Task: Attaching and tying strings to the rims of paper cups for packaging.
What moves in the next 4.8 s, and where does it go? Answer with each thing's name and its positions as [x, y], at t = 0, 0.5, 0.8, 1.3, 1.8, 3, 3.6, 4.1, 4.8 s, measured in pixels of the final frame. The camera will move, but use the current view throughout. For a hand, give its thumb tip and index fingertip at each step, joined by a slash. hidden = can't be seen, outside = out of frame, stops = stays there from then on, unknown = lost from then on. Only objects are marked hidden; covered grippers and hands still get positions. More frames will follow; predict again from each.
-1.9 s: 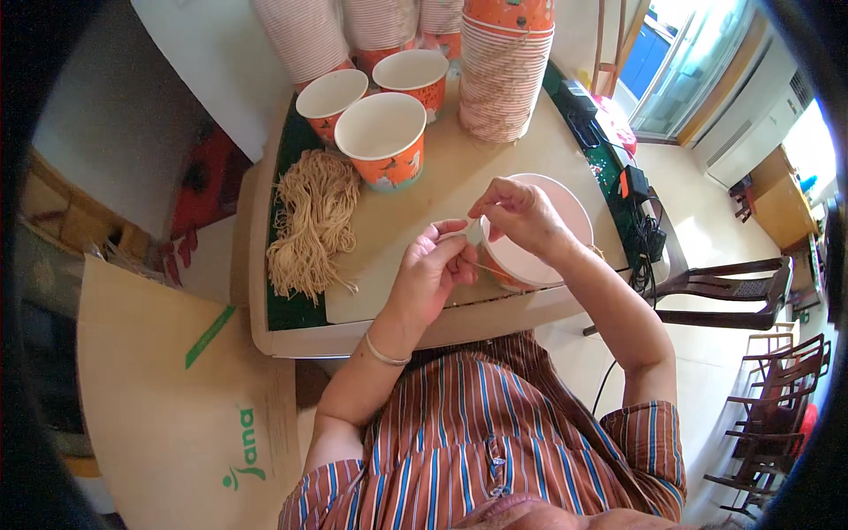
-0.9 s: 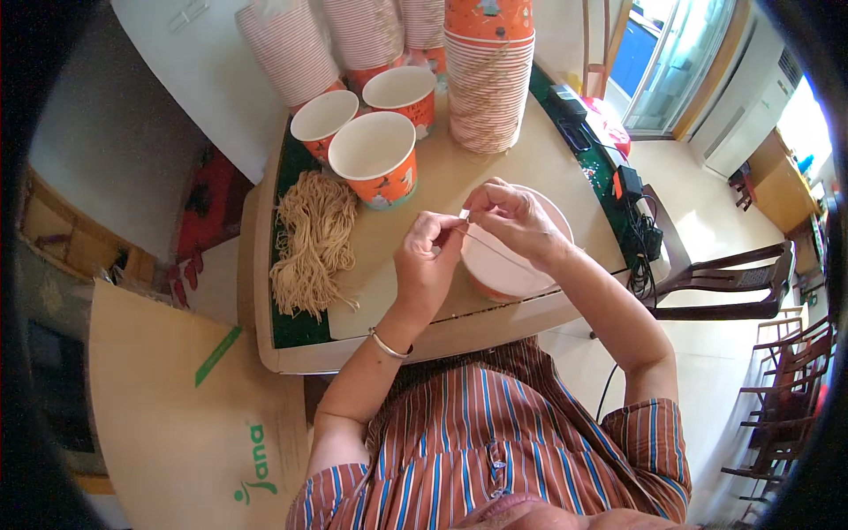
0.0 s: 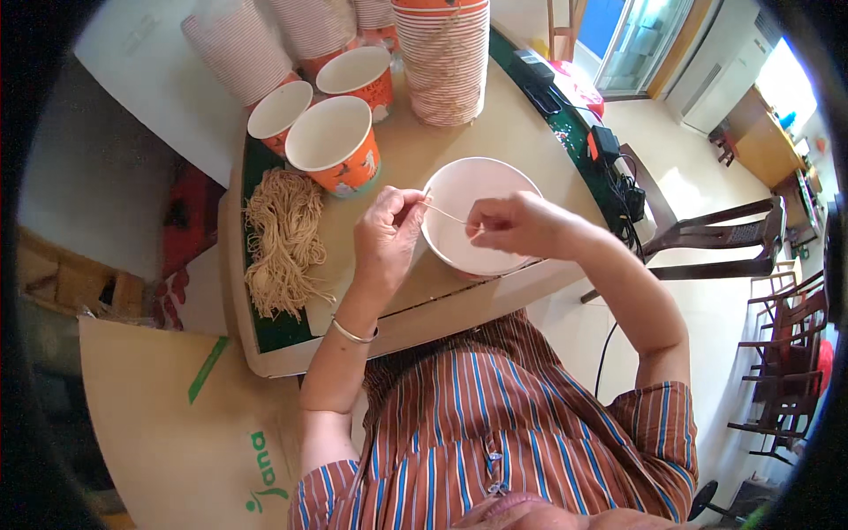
beige twine string: [449, 216] [465, 193] [435, 197] [430, 200] [428, 209] [417, 207] [419, 213] [417, 220] [417, 221]
left hand: [426, 206]/[423, 201] [424, 208]/[421, 206] [428, 208]/[426, 205] [424, 209]/[425, 204] [423, 210]/[424, 208] [405, 204]/[411, 207] [411, 201]/[415, 202] [409, 202]/[414, 203] [411, 215]/[408, 217]
right hand: [479, 244]/[474, 233] [507, 191]/[511, 195] [532, 196]/[535, 197] [429, 221]/[425, 198] [432, 215]/[433, 211] [427, 206]/[426, 210] [422, 221]/[421, 215] [426, 223]/[426, 220] [419, 215]/[426, 222]

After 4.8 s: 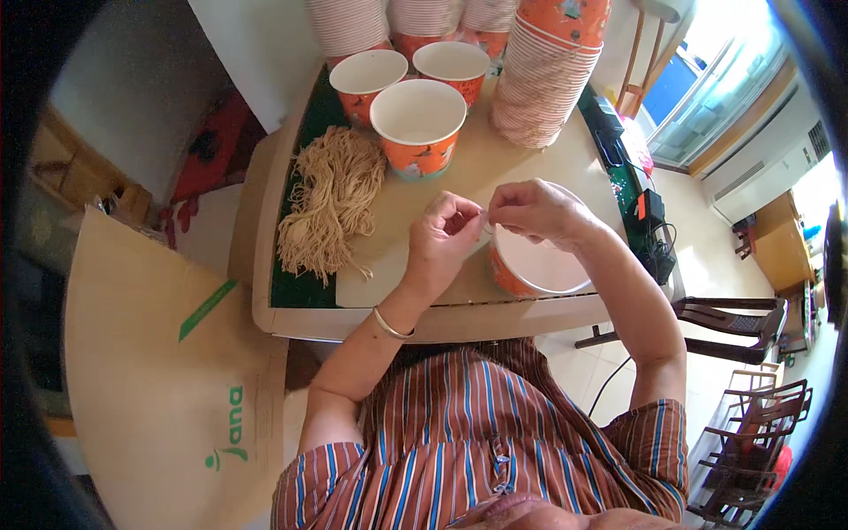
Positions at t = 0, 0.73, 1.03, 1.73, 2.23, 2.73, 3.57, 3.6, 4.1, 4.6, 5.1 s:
left hand: [482, 217]/[478, 218] [501, 243]/[500, 231] [485, 228]/[481, 219] [485, 225]/[483, 221] [482, 224]/[482, 220] [485, 225]/[485, 224] [486, 222]/[486, 225] stops
right hand: [491, 220]/[495, 228] [496, 220]/[498, 221] [494, 221]/[495, 221] [496, 224]/[494, 217] [494, 233]/[501, 231] stops

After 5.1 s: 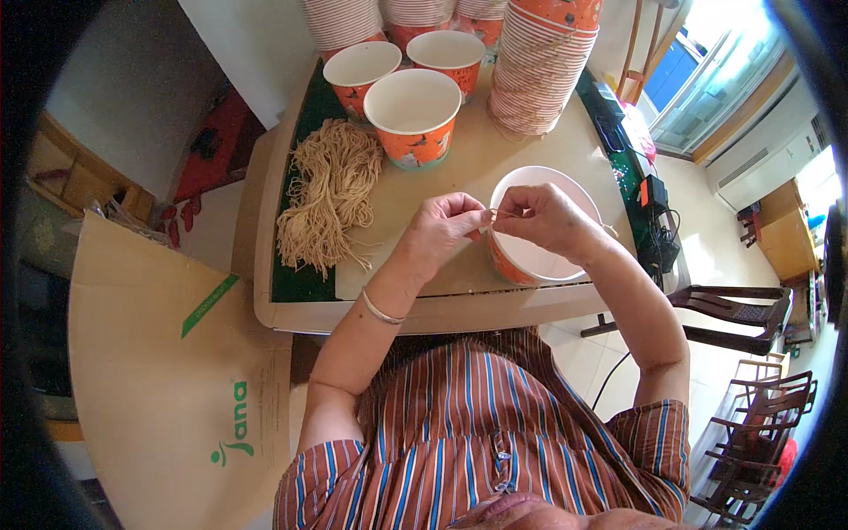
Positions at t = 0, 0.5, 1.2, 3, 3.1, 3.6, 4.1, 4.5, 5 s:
right hand: [496, 224]/[504, 225] [498, 225]/[501, 223] [497, 222]/[500, 218] [493, 204]/[497, 196] [494, 205]/[498, 196] [497, 214]/[494, 206] stops

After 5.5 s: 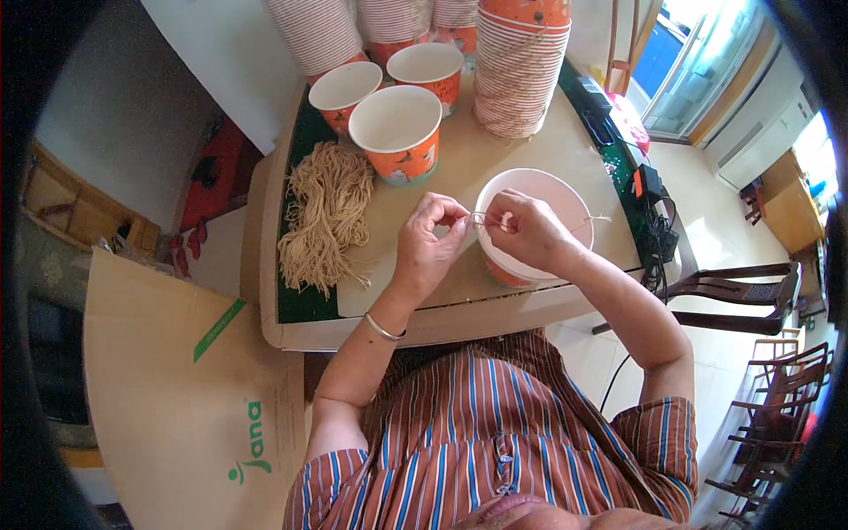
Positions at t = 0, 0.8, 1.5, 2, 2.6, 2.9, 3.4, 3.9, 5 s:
right hand: [488, 228]/[492, 223] [492, 226]/[493, 224] [480, 213]/[482, 216] [482, 220]/[478, 223] [486, 218]/[487, 210] [483, 219]/[487, 215] stops

